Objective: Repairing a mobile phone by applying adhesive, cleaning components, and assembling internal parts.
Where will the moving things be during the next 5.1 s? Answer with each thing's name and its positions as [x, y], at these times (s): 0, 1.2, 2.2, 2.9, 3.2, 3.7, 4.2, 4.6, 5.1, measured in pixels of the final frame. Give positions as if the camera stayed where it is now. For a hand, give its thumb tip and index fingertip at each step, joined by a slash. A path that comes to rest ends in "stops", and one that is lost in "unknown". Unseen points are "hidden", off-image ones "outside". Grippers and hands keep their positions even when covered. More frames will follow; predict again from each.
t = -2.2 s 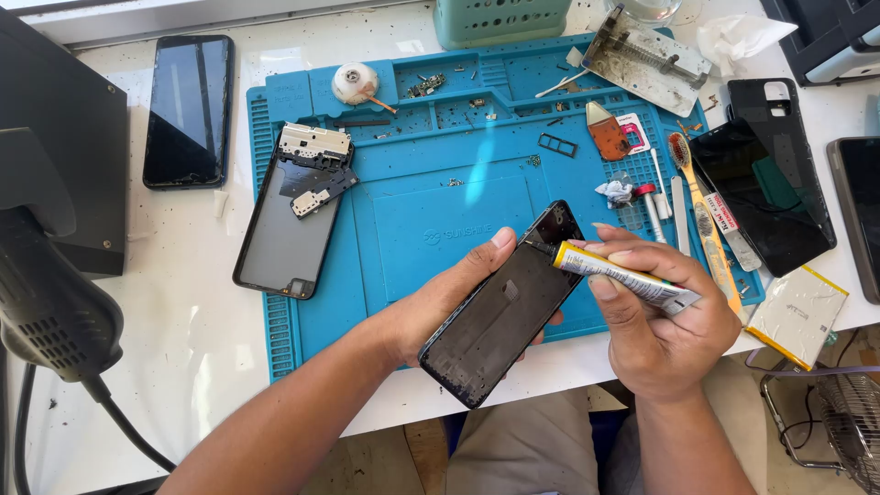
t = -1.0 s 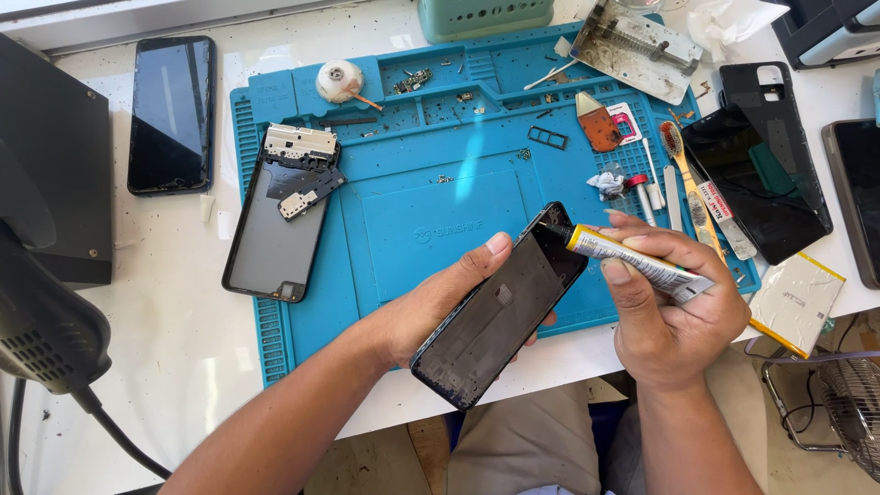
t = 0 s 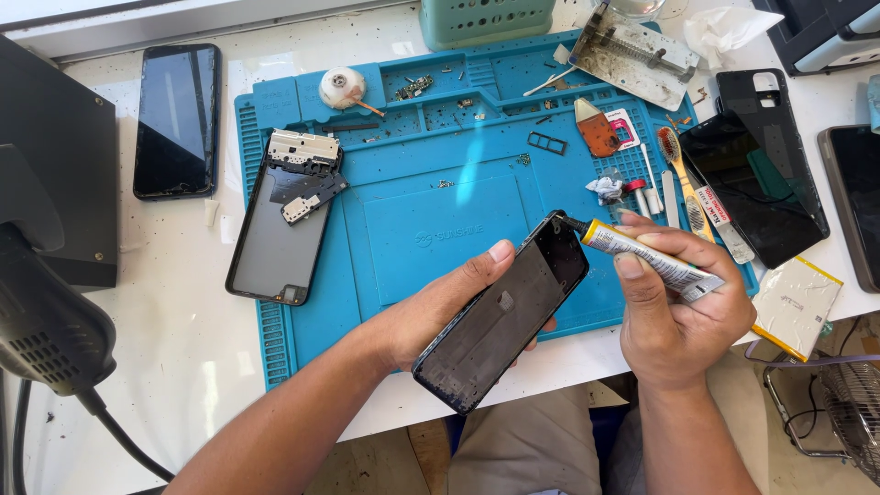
black phone frame: [502, 312] [501, 311] [501, 310] [504, 306] [504, 307] [501, 304] [497, 301] [486, 295] [486, 298]
yellow and silver glue tube: [645, 257] [651, 258] [654, 267] [707, 294] [683, 316] [656, 324] [689, 320] [701, 315] [694, 304]
left hand: [503, 243]/[554, 315] [503, 241]/[552, 315] [501, 239]/[552, 311] [498, 237]/[551, 300] [498, 235]/[551, 297] [494, 236]/[549, 307] [488, 232]/[551, 287] [479, 222]/[547, 268] [481, 226]/[551, 275]
right hand: [628, 255]/[652, 244] [634, 253]/[656, 242] [636, 263]/[656, 253] [712, 299]/[724, 277] [702, 318]/[695, 301] [667, 326]/[666, 305] [709, 341]/[707, 315] [710, 336]/[715, 307] [689, 329]/[705, 309]

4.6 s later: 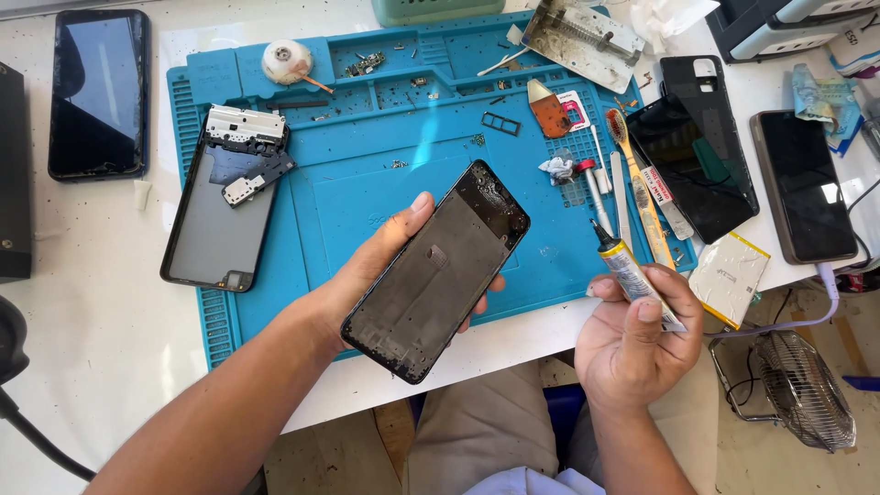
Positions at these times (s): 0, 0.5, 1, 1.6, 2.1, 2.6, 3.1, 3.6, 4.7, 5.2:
black phone frame: [436, 272] [435, 274] [433, 272] [434, 254] [437, 252] [437, 253] [426, 248] [429, 249] stops
yellow and silver glue tube: [637, 282] [634, 271] [701, 249] [519, 41] outside outside stops
yellow toothbrush: [641, 193] [641, 193] [641, 193] [641, 193] [641, 193] [641, 193] [634, 171] [642, 196] hidden hidden
left hand: [425, 197]/[497, 245] [427, 200]/[500, 251] [416, 199]/[493, 243] [399, 187]/[482, 224] [408, 187]/[483, 224] [405, 188]/[484, 218] [389, 185]/[475, 212] [395, 187]/[480, 215] [400, 197]/[485, 222] [399, 194]/[487, 232]
right hand: [649, 305]/[654, 279] [631, 300]/[645, 281] [712, 277]/[682, 237] [501, 63]/[507, 26] [449, 2]/outside [560, 7]/outside [604, 247]/[626, 211] [654, 221]/[669, 220] outside outside

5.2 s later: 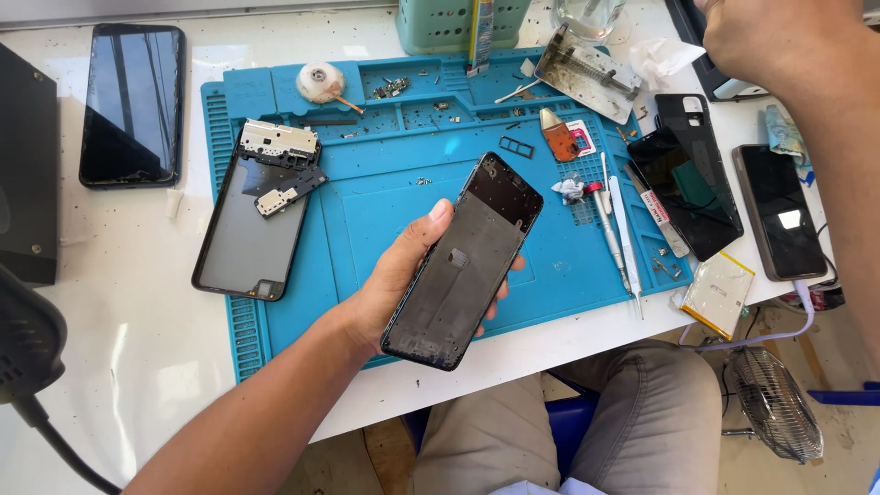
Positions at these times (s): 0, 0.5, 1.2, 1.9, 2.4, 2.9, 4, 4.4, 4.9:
black phone frame: [462, 263] [459, 264] [451, 285] [453, 282] [456, 286] [457, 293] [454, 288] [446, 292] [456, 312]
yellow toothbrush: hidden hidden [598, 230] [600, 217] [591, 231] [593, 234] [606, 212] [622, 221] [611, 252]
left hand: [442, 205]/[514, 243] [439, 208]/[513, 243] [443, 221]/[520, 270] [444, 220]/[521, 263] [454, 221]/[523, 270] [453, 234]/[522, 282] [454, 231]/[509, 289] [446, 229]/[520, 283] [460, 250]/[521, 313]
right hand: [752, 18]/[738, 39] outside [663, 251]/[644, 209] [668, 238]/[637, 205] [649, 249]/[629, 217] [638, 261]/[629, 223] [653, 252]/[635, 218] [667, 254]/[661, 215] [652, 256]/[658, 235]

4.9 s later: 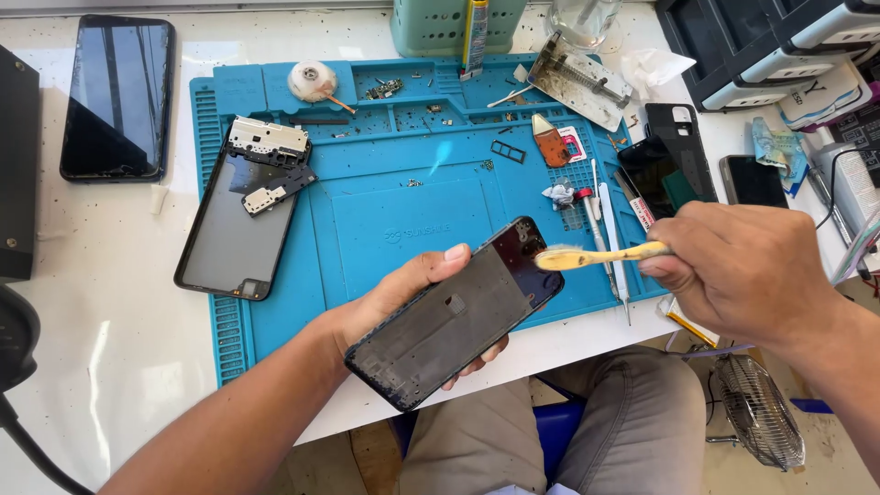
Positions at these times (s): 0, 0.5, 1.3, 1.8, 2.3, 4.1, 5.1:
yellow toothbrush: [612, 256] [603, 257] [627, 248] [601, 257] [591, 266] hidden [628, 261]
left hand: [461, 251]/[520, 316] [468, 261]/[509, 327] [466, 254]/[514, 320] [467, 255]/[507, 333] [469, 260]/[512, 327] [454, 264]/[504, 337] [460, 271]/[510, 336]
right hand: [650, 261]/[655, 241] [639, 262]/[644, 237] [669, 248]/[671, 227] [634, 256]/[639, 237] [622, 265]/[632, 247] unknown

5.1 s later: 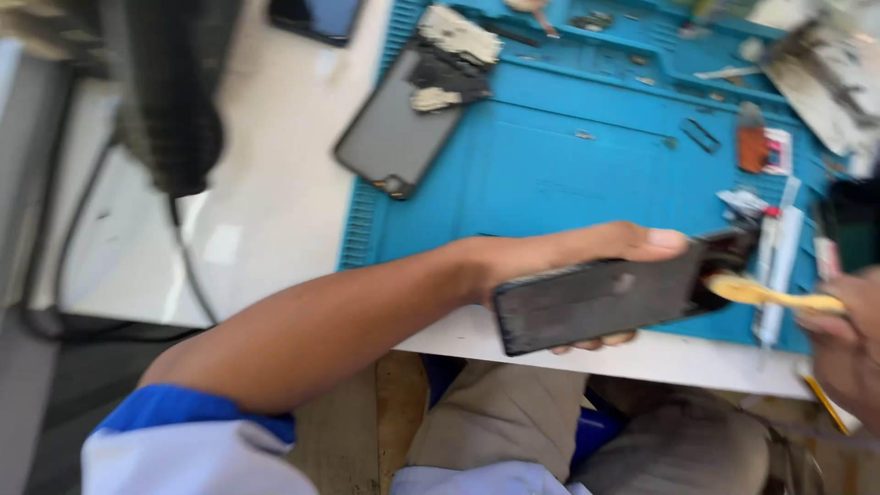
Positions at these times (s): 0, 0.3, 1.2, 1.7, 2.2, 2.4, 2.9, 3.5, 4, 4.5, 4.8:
black phone frame: [622, 294] [617, 283] [604, 283] [610, 285] [614, 278] [615, 282] [619, 278] [618, 278] [615, 281] stops
yellow toothbrush: [784, 298] [795, 305] [769, 289] [834, 300] hidden hidden hidden outside [815, 299] [824, 287] [806, 289]
left hand: [669, 237]/[661, 329] [676, 229]/[660, 320] [665, 227]/[662, 316] [668, 227]/[663, 317] [666, 214]/[662, 311] [672, 217]/[671, 308] [675, 216]/[672, 309] [676, 208]/[677, 307] [670, 211]/[666, 318] [669, 211]/[676, 307] [671, 210]/[677, 307]
right hand: [822, 306]/[821, 295] [838, 322]/[836, 303] [811, 308]/[813, 296] outside/[876, 309] outside outside outside outside [870, 328]/outside [872, 314]/[874, 311] [864, 313]/[871, 308]

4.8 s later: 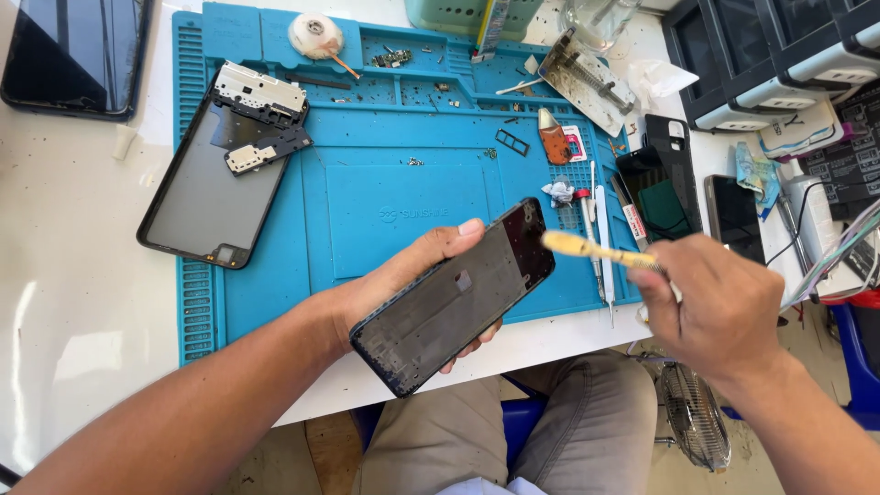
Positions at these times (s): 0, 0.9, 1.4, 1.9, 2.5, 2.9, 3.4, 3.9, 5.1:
yellow toothbrush: [612, 254] [608, 259] [617, 244] [612, 257] [617, 241] [615, 241] [599, 256] [619, 236] [597, 256]
left hand: [474, 221]/[514, 301] [476, 220]/[513, 306] [475, 220]/[502, 312] stops
right hand: [649, 264]/[658, 258] [644, 268]/[655, 258] [644, 271]/[655, 262] [646, 272]/[656, 259] [641, 265]/[650, 264] [644, 261]/[650, 257] [628, 276]/[635, 267] [637, 263]/[646, 263] [623, 272]/[629, 263]

